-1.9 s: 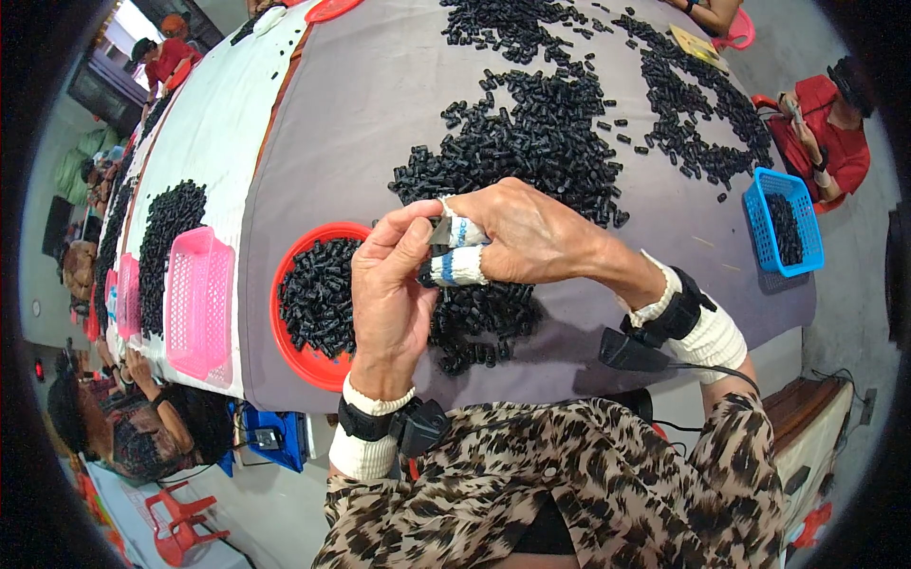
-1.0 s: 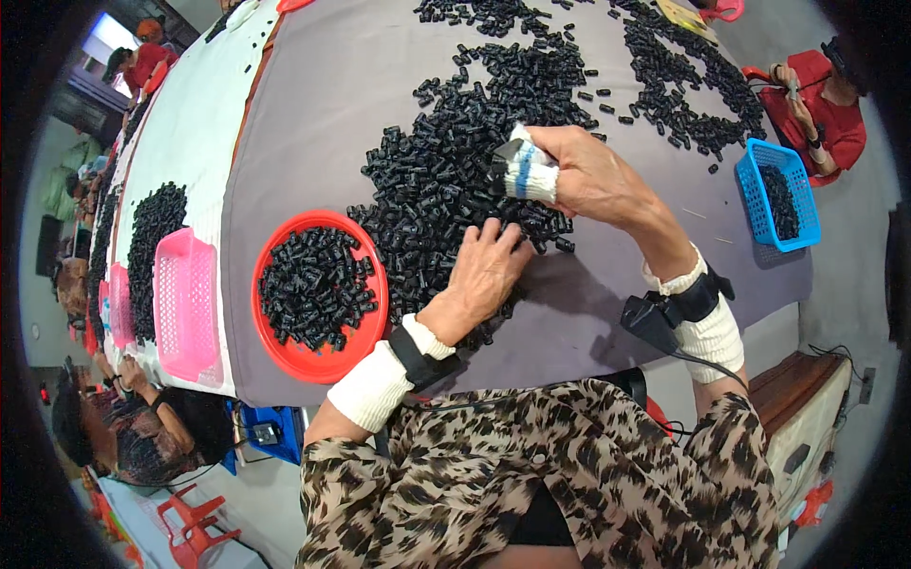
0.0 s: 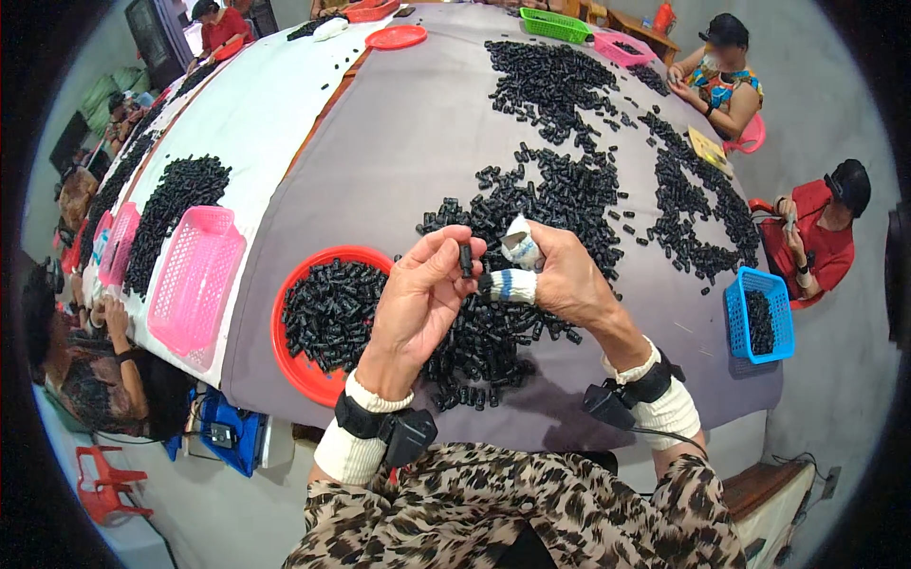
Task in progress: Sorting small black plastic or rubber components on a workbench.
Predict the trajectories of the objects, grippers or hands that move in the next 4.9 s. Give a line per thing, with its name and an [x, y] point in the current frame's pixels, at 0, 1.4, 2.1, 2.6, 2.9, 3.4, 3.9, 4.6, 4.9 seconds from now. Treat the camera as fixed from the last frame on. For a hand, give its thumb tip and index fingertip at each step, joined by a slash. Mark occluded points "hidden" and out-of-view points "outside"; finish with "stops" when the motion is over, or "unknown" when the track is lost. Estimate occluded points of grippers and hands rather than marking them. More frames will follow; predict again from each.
small metal trimming blade: [514, 240] [511, 220] [517, 248] [512, 248] [518, 247] [513, 251] [515, 249] [534, 238] [512, 245]
small black cylindrical component: [465, 259] [483, 255] [491, 250] [498, 258] [507, 260] [505, 267] [500, 262] [485, 254] [488, 255]
left hand: [442, 241]/[461, 231] [483, 262]/[487, 240] [473, 246]/[487, 231] [490, 253]/[502, 245] [498, 260]/[509, 247] [504, 255]/[512, 247] [484, 247]/[499, 243] [469, 242]/[489, 226] [469, 245]/[489, 227]
right hand: [487, 282]/[499, 257] [499, 252]/[511, 255] [504, 263]/[512, 235] [502, 277]/[510, 239] [505, 278]/[508, 239] [496, 287]/[494, 236] [502, 278]/[502, 241] [510, 276]/[520, 262] [498, 291]/[512, 269]

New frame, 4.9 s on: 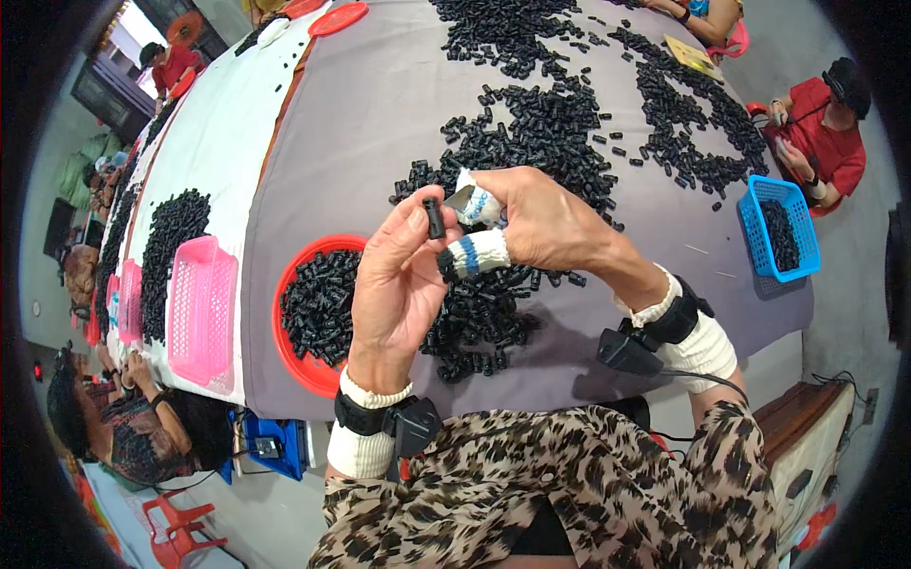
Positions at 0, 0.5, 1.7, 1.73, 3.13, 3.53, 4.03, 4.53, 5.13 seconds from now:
small metal trimming blade: [460, 199] [447, 206] [467, 207] [468, 207] hidden [479, 182] [518, 194] hidden hidden
small black cylindrical component: [434, 218] [436, 225] [446, 224] [445, 224] [427, 238] hidden hidden hidden hidden
small black cylindrical component: hidden hidden hidden hidden hidden hidden hidden [454, 241] [412, 231]
left hand: [408, 213]/[430, 186] [409, 215]/[433, 192] [418, 215]/[436, 193] [418, 216]/[436, 193] [412, 238]/[415, 214] [304, 280]/[295, 264] [477, 283]/[463, 271] [451, 252]/[441, 235] [393, 233]/[399, 209]
right hand: [450, 255]/[470, 226] [447, 263]/[463, 228] [458, 248]/[477, 203] [457, 248]/[476, 203] [439, 249]/[451, 213] [481, 208]/[488, 196] [523, 217]/[533, 216] [481, 238]/[482, 224] [440, 232]/[447, 201]

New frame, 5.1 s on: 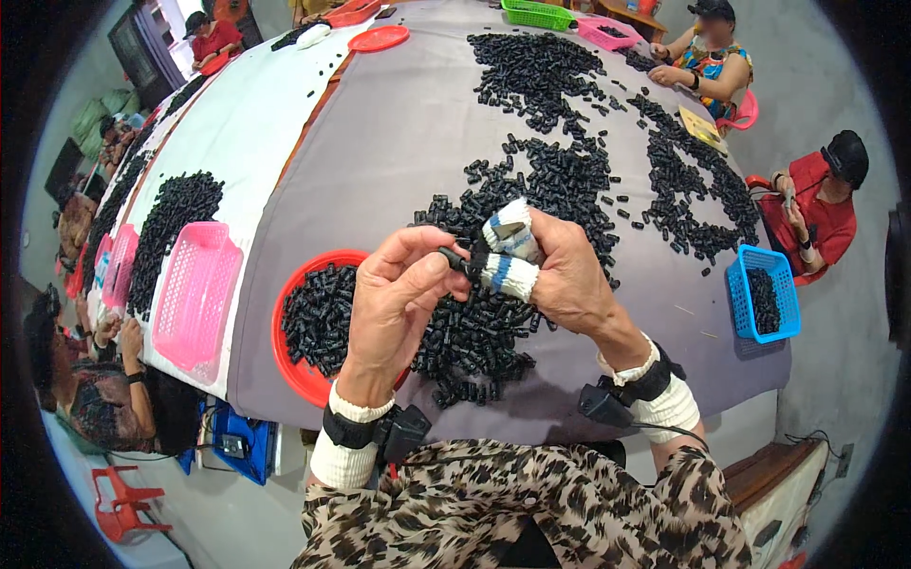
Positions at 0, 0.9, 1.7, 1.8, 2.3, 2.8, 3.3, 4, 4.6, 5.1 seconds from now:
small metal trimming blade: hidden [500, 255] [508, 252] [504, 250] [521, 237] [500, 255] [498, 242] [478, 246] [483, 254] [492, 262]
small black cylindrical component: [454, 260] [474, 254] [481, 257] [482, 258] [474, 250] [478, 256] [472, 258] [473, 268] [478, 271] [489, 273]
left hand: [438, 259]/[445, 238] [459, 251]/[465, 226] [465, 237]/[480, 229] [468, 238]/[483, 233] [454, 231]/[475, 226] [452, 234]/[475, 232] [450, 246]/[465, 228] [456, 248]/[472, 231] [463, 254]/[480, 236] [479, 253]/[493, 240]
right hand: [479, 266]/[487, 239] [479, 272]/[487, 226] [495, 263]/[503, 226] [496, 264]/[498, 225] [502, 255]/[506, 233] [482, 284]/[498, 251] [477, 284]/[494, 255] [470, 294]/[492, 267] [481, 292]/[500, 271] [492, 297]/[499, 271]

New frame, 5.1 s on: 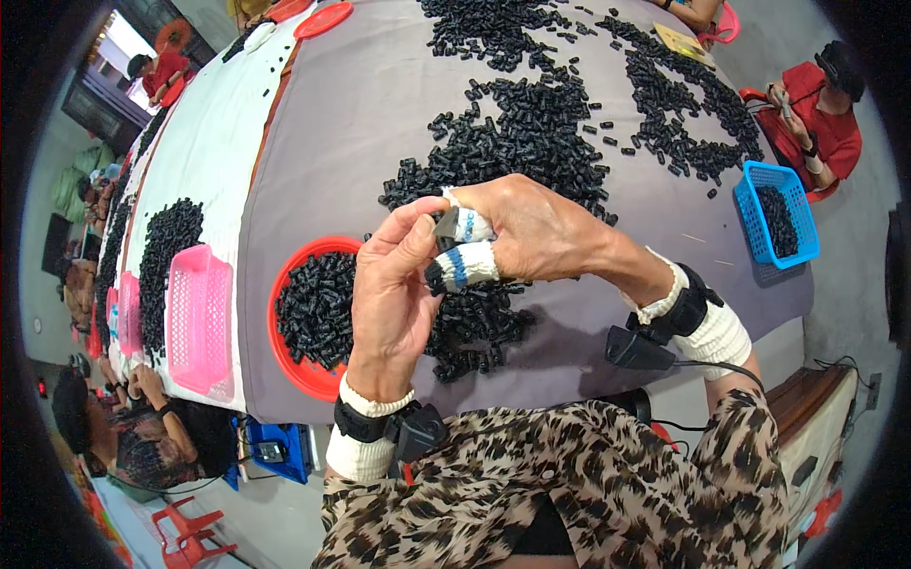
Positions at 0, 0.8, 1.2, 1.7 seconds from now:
right hand: [453, 263]/[458, 232] [445, 282]/[471, 242] stops

